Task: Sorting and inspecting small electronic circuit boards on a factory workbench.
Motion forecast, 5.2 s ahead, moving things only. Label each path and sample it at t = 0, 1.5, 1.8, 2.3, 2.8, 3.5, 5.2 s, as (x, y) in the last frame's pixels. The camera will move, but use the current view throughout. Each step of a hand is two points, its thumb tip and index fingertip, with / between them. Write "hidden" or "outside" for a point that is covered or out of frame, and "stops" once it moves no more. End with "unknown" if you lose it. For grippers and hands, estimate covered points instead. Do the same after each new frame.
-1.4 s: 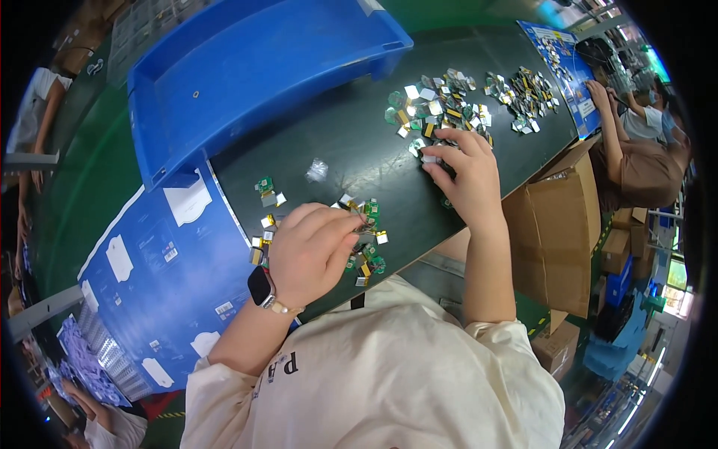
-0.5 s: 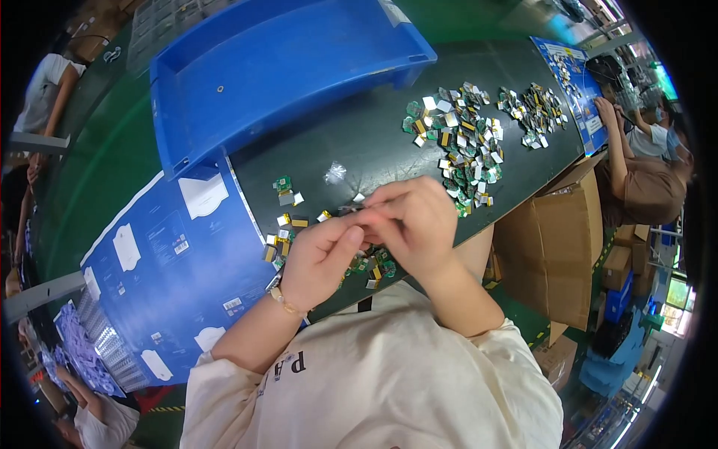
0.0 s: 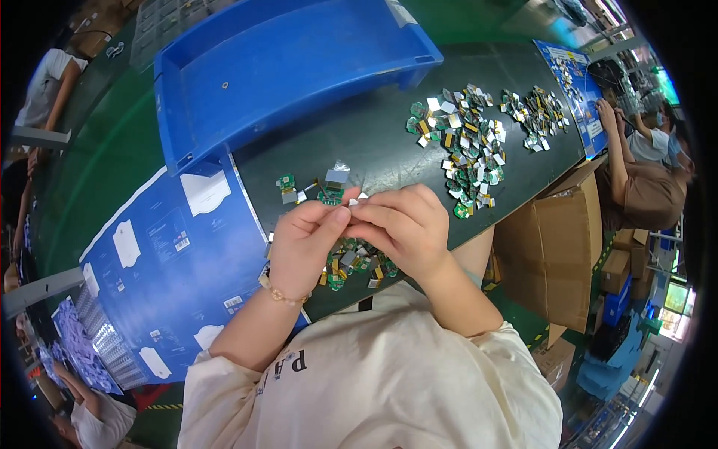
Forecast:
small green circuit board with silver battery: (333, 191) (342, 185) (356, 209) (365, 206) (371, 220) (373, 221) (361, 209)
left hand: (341, 211)/(354, 213) (351, 219)/(358, 210) (366, 238)/(373, 218) (354, 219)/(357, 190) (356, 225)/(362, 213) (354, 222)/(359, 215) (337, 206)/(350, 200)
right hand: (353, 228)/(361, 210) (379, 175)/(369, 158) (366, 201)/(357, 193) (386, 219)/(383, 202) (378, 226)/(385, 218) (376, 224)/(377, 222) (362, 212)/(377, 210)

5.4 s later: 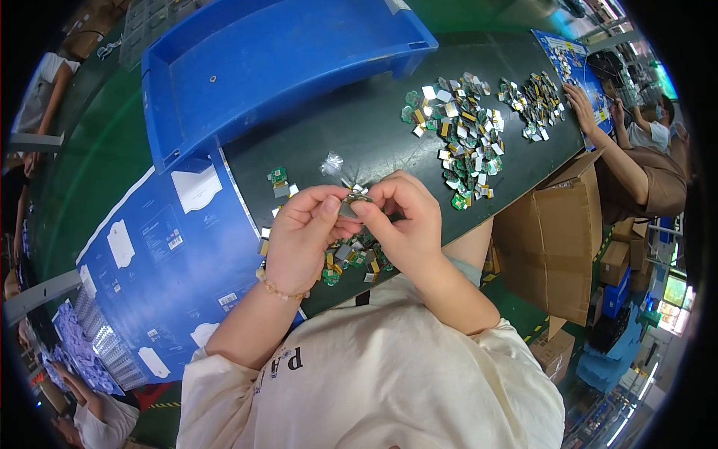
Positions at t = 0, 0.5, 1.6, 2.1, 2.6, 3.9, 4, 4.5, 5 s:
small green circuit board with silver battery: (355, 202) (352, 201) (346, 193) (351, 199) (353, 200) (321, 181) (325, 182) (283, 165) (363, 218)
left hand: (329, 198)/(344, 193) (328, 196)/(344, 193) (328, 208)/(343, 203) (341, 216)/(345, 195) (341, 217)/(343, 200) (315, 197)/(325, 170) (318, 198)/(328, 173) (275, 177)/(285, 159) (350, 222)/(352, 214)
right hand: (357, 205)/(372, 202) (354, 204)/(371, 203) (359, 209)/(364, 199) (365, 203)/(372, 195) (367, 203)/(374, 198) (350, 214)/(339, 192) (348, 214)/(343, 196) (340, 172)/(345, 165) (365, 147)/(366, 126)

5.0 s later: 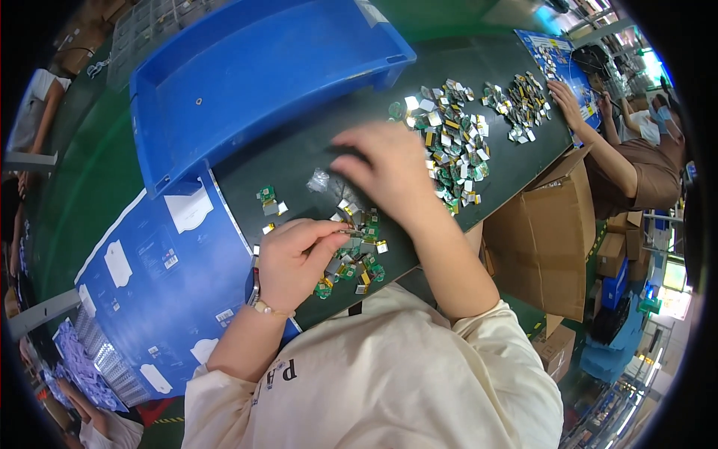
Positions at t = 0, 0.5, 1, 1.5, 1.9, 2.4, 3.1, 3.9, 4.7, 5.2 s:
small green circuit board with silver battery: (399, 113) (405, 130) (315, 200) (281, 203) (310, 208) (320, 206) (322, 209) (343, 212) (346, 206) (345, 203)
left hand: (339, 237)/(340, 230) (349, 246)/(348, 233) (337, 234)/(348, 217) (308, 213)/(323, 205) (325, 220)/(334, 211) (328, 223)/(335, 209) (326, 226)/(333, 207) (327, 232)/(325, 216) (317, 221)/(325, 205) (317, 224)/(326, 209)
right hand: (350, 162)/(350, 141) (407, 139)/(412, 131) (346, 201)/(342, 189) (334, 226)/(316, 209) (340, 220)/(332, 199) (343, 223)/(339, 207) (342, 217)/(348, 208) (341, 220)/(347, 212) (331, 228)/(333, 213) (332, 229)/(334, 213)

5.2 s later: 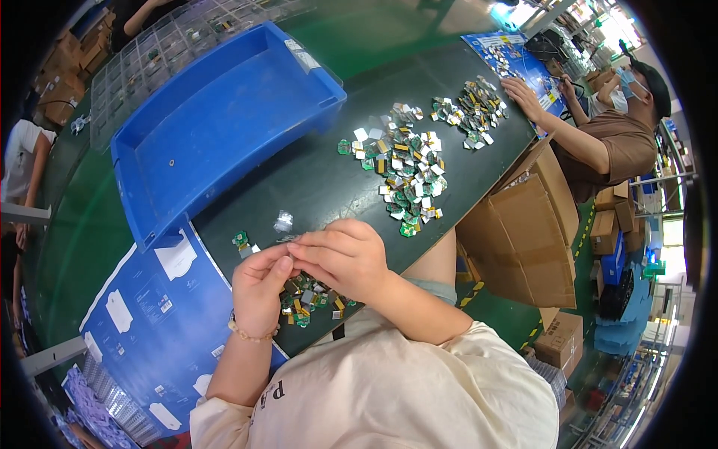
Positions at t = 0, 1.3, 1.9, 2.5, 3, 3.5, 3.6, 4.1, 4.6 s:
small green circuit board with silver battery: (288, 240) (298, 246) (297, 246) (296, 253) (291, 247) stops
left hand: (286, 259)/(293, 245) (289, 261)/(300, 250) (289, 260)/(299, 250) (291, 262)/(299, 259) (281, 254)/(296, 252) (276, 253)/(296, 253) (277, 254)/(296, 250) stops
right hand: (298, 263)/(296, 249) (304, 259)/(309, 251) (304, 257)/(310, 251) (309, 257)/(311, 253) (303, 261)/(297, 249) (305, 259)/(301, 252) (305, 256)/(303, 250) (307, 252)/(309, 243) (307, 251)/(313, 245)

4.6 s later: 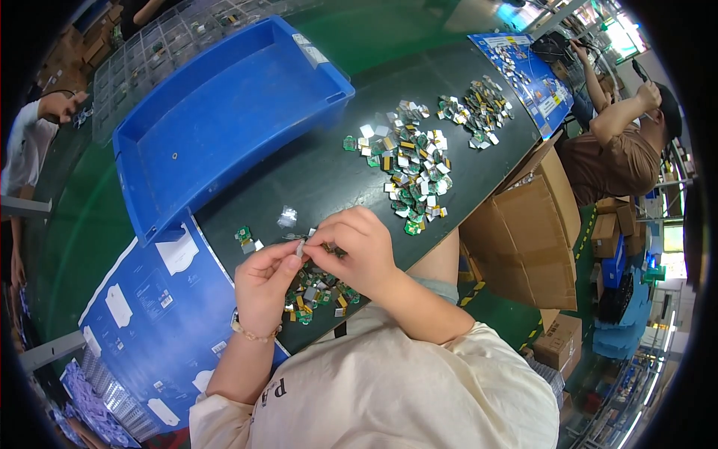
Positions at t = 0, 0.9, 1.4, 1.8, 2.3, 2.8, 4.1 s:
small green circuit board with silver battery: (297, 242) (261, 233) (313, 255) (321, 257) (326, 264) (325, 254) (321, 247)
left hand: (296, 257)/(298, 242) (271, 246)/(267, 227) (303, 264)/(306, 246) (310, 268)/(313, 251) (308, 266)/(317, 258) (298, 255)/(314, 249) (307, 257)/(315, 244)
right hand: (312, 248)/(318, 243) (296, 211)/(265, 207) (332, 254)/(317, 242) (332, 257)/(330, 250) (326, 274)/(330, 262) (322, 265)/(330, 256) (319, 256)/(331, 247)

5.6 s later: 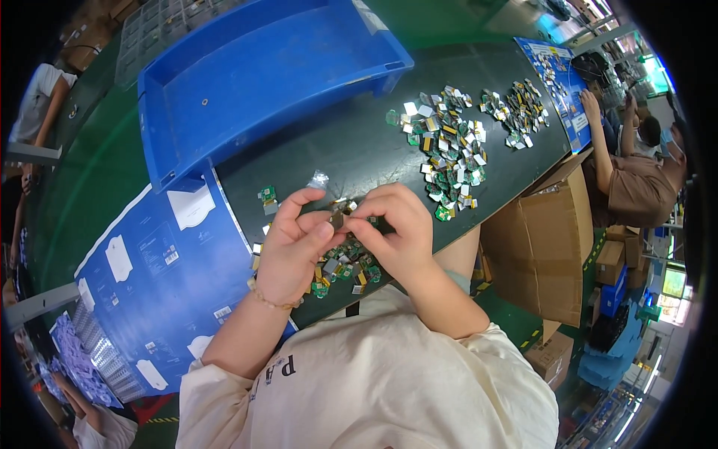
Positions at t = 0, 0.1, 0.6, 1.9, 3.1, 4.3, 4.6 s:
small green circuit board with silver battery: (339, 219) (340, 214) (341, 212) (333, 207) (273, 186) hidden hidden
small green circuit board with silver battery: hidden hidden hidden hidden hidden (447, 175) (467, 175)
left hand: (324, 225)/(323, 197) (327, 226)/(329, 203) (332, 230)/(335, 211) (326, 223)/(327, 201) (265, 198)/(278, 191) (334, 227)/(341, 222) (331, 225)/(339, 221)
right hand: (346, 225)/(355, 211) (348, 222)/(356, 212) (353, 219)/(359, 211) (343, 227)/(351, 221) (321, 182)/(321, 165) (441, 180)/(451, 160) (496, 169)/(473, 142)

